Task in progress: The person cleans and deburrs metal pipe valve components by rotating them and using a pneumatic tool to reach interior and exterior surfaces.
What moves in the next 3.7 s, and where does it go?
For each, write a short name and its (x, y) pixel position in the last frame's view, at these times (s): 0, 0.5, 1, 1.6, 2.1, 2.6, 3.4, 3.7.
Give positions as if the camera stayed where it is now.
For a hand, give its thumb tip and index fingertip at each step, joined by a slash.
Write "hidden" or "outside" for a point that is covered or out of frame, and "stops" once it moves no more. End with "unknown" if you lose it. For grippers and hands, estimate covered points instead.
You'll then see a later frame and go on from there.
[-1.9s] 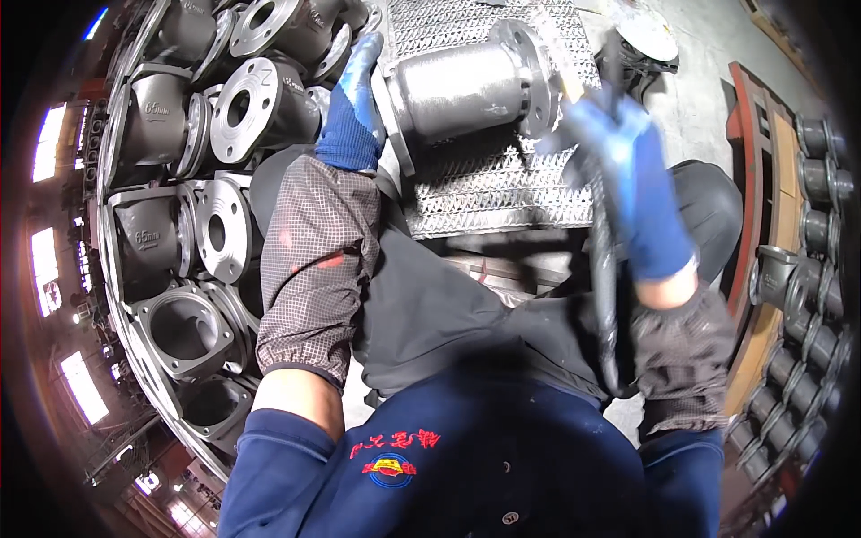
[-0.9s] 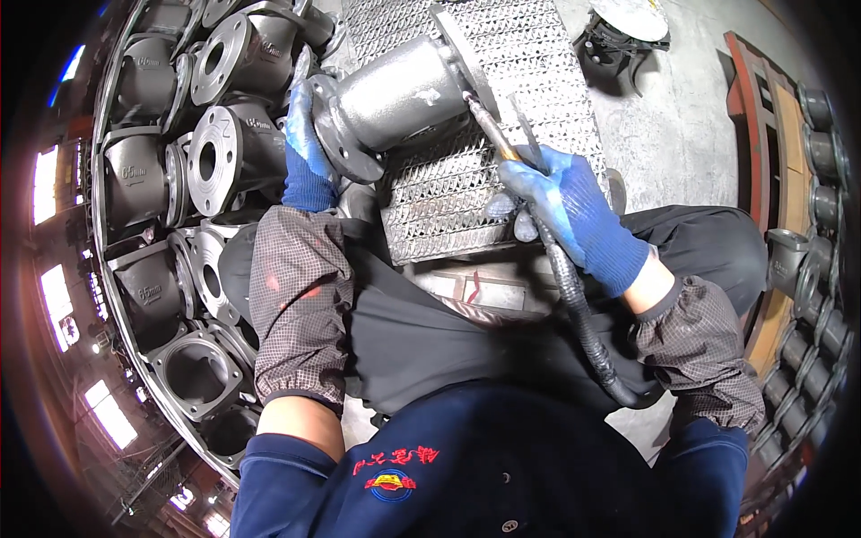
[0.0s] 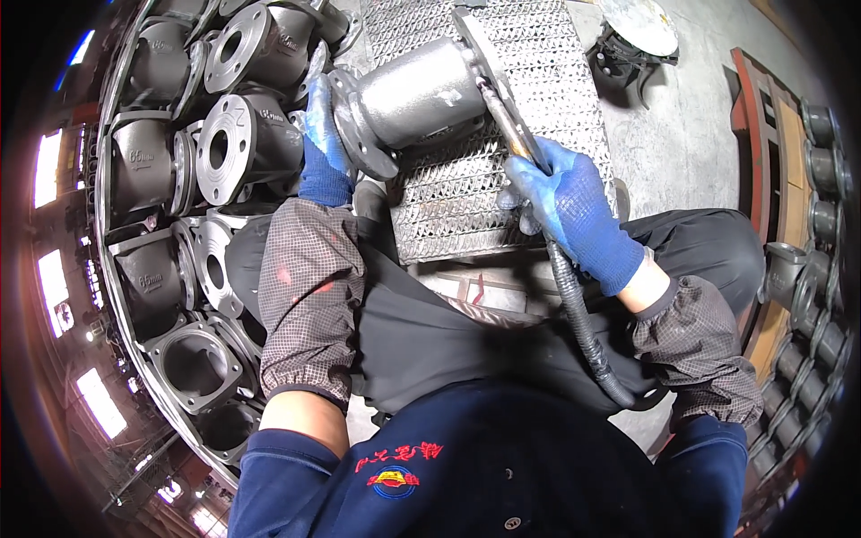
grey flanged metal valve body: (417, 91) (421, 96) (433, 133) (421, 131) (418, 120) (415, 110) (398, 109) (410, 107)
pneumatic grinder with hose: (525, 161) (553, 63) (558, 106) (542, 102) (573, 75) (583, 158) (575, 135) (595, 104)
thin flat metal scraper: (533, 145) (575, 36) (561, 200) (534, 168) (596, 39) (610, 134) (611, 108) (639, 93)
left hand: (318, 79)/(343, 69) (314, 96)/(348, 80) (326, 104)/(335, 76) (340, 105)/(338, 67) unknown
right hand: (513, 164)/(508, 161) (534, 41)/(539, 41) (524, 90)/(520, 99) (515, 57)/(495, 66) (553, 67)/(542, 59) (586, 155)/(567, 145) (575, 129)/(551, 117) (597, 99)/(575, 92)

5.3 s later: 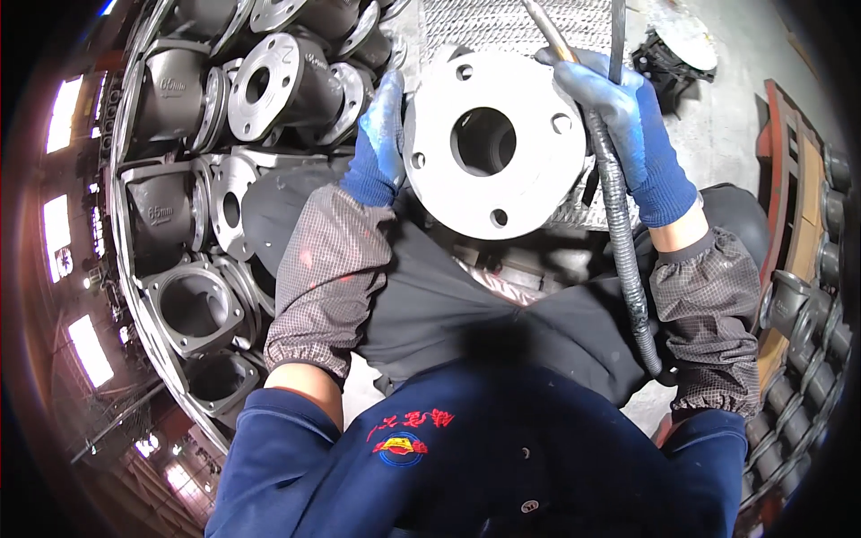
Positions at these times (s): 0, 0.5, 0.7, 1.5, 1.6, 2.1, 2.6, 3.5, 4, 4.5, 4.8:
grey flanged metal valve body: (492, 140) (494, 126) (511, 128) (523, 142) (529, 134) (485, 107) (494, 113) (549, 124) (558, 107) (560, 112) (520, 128)
pneumatic grinder with hose: (581, 81) (588, 79) (609, 78) (584, 115) (608, 114) (581, 274) (638, 175) (638, 141) (643, 130) (646, 130) (612, 138)
thin flat metal scraper: (616, 67) (619, 58) (639, 57) (609, 94) (643, 91) (617, 278) (682, 173) (667, 119) (676, 104) (675, 122) (640, 130)
left hand: (409, 85)/(441, 73) (418, 84)/(411, 46) (432, 79)/(447, 77) (533, 107)/(486, 58) (521, 95)/(480, 56) (443, 60)/(438, 52) (448, 66)/(454, 55) (468, 84)/(482, 79) (486, 46)/(495, 38) (484, 87)/(496, 56) (445, 101)/(455, 72)
right hand: (571, 71)/(554, 60) (579, 62)/(573, 61) (602, 62)/(601, 64) (565, 99)/(568, 81) (595, 97)/(589, 84) (572, 281)/(574, 230) (612, 169)/(614, 141) (636, 123)/(631, 118) (648, 107)/(631, 104) (646, 117)/(633, 124) (610, 129)/(598, 136)

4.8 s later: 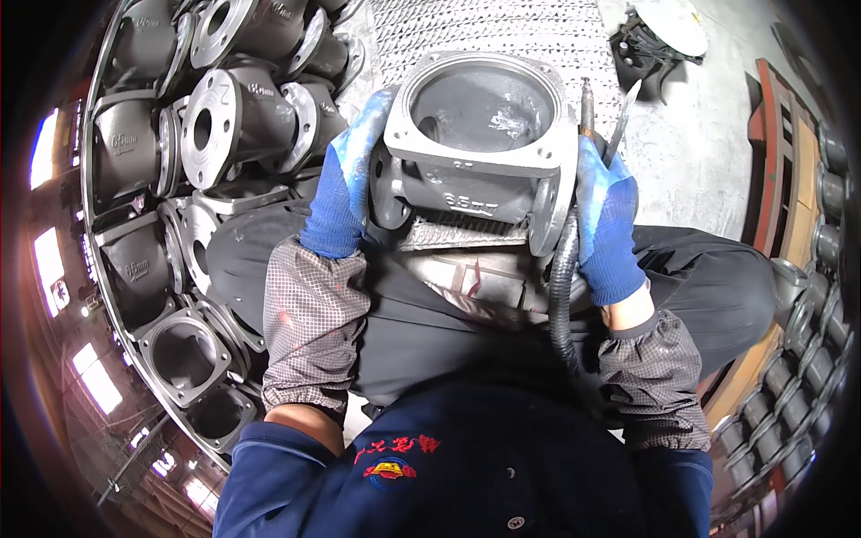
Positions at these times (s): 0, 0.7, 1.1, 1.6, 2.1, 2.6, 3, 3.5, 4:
grey flanged metal valve body: (476, 148) (461, 178) (479, 171) (483, 165) (461, 163) (446, 166) (452, 167) (440, 171) (459, 168)
pneumatic grinder with hose: (585, 145) (553, 154) (454, 225) (448, 243) (402, 212) (389, 217) (399, 215) (392, 218) (405, 215)
thin flat metal scraper: (618, 134) (649, 194) (645, 229) (647, 251) (524, 83) (532, 56) (546, 59) (585, 73) (625, 70)
left hand: (387, 130)/(396, 91) (428, 166)/(472, 136) (450, 131)/(453, 119) (413, 147)/(414, 119) (384, 128)/(409, 111) (374, 131)/(403, 110) (378, 128)/(407, 107) (381, 133)/(407, 111) (385, 128)/(413, 106)
right hand: (582, 137)/(569, 142) (536, 190)/(537, 124) (605, 209)/(568, 193) (652, 220)/(624, 170) (566, 90)/(530, 79) (508, 102)/(494, 101) (494, 106)/(493, 101) (488, 116)/(478, 113) (495, 114)/(500, 110)

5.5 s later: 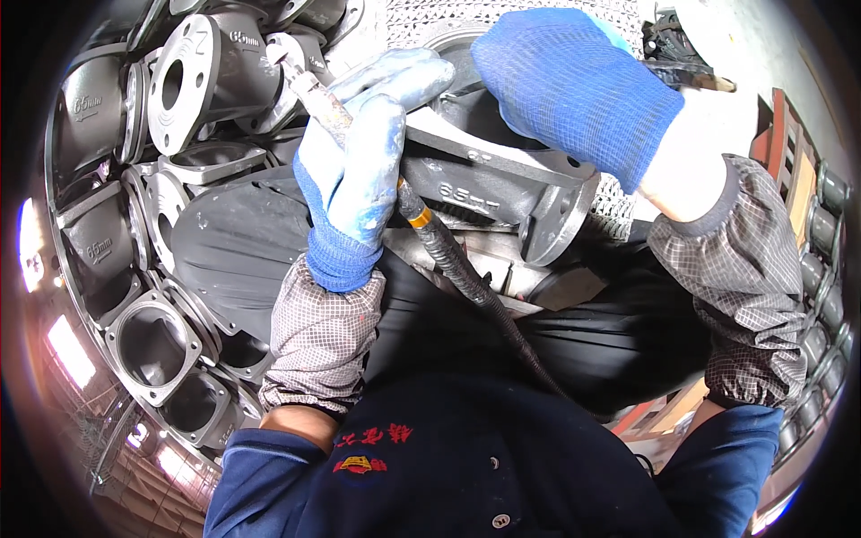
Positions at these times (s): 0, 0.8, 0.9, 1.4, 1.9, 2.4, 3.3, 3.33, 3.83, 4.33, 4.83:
grey flanged metal valve body: (487, 155) (493, 153) (507, 155) (499, 154) (475, 156) (443, 176) (492, 160) (495, 162) (478, 156) (465, 133) (470, 153)
pneumatic grinder with hose: (413, 208) (416, 206) (428, 206) (421, 209) (413, 236) (514, 184) (591, 90) (594, 92) (613, 98) (607, 116) (660, 138)
thin flat metal scraper: (652, 74) (658, 56) (652, 70) (655, 73) (641, 174) (618, 186) (632, 72) (635, 75) (664, 91) (663, 116) (718, 164)
left hand: (404, 102)/(441, 72) (394, 103)/(428, 73) (404, 101)/(439, 71) (399, 105)/(436, 74) (398, 132)/(440, 103) (356, 137)/(425, 111) (482, 138)/(458, 117) (483, 136)/(460, 114) (396, 117)/(407, 63) (400, 89)/(413, 44) (431, 100)/(487, 67)
right hand: (520, 86)/(522, 87) (506, 83)/(506, 79) (500, 83)/(498, 77) (523, 86)/(528, 80) (554, 225)/(543, 184) (512, 212)/(489, 180) (589, 79)/(578, 71) (589, 79)/(578, 70) (613, 77)/(595, 66) (613, 105)/(593, 78) (645, 146)/(649, 118)

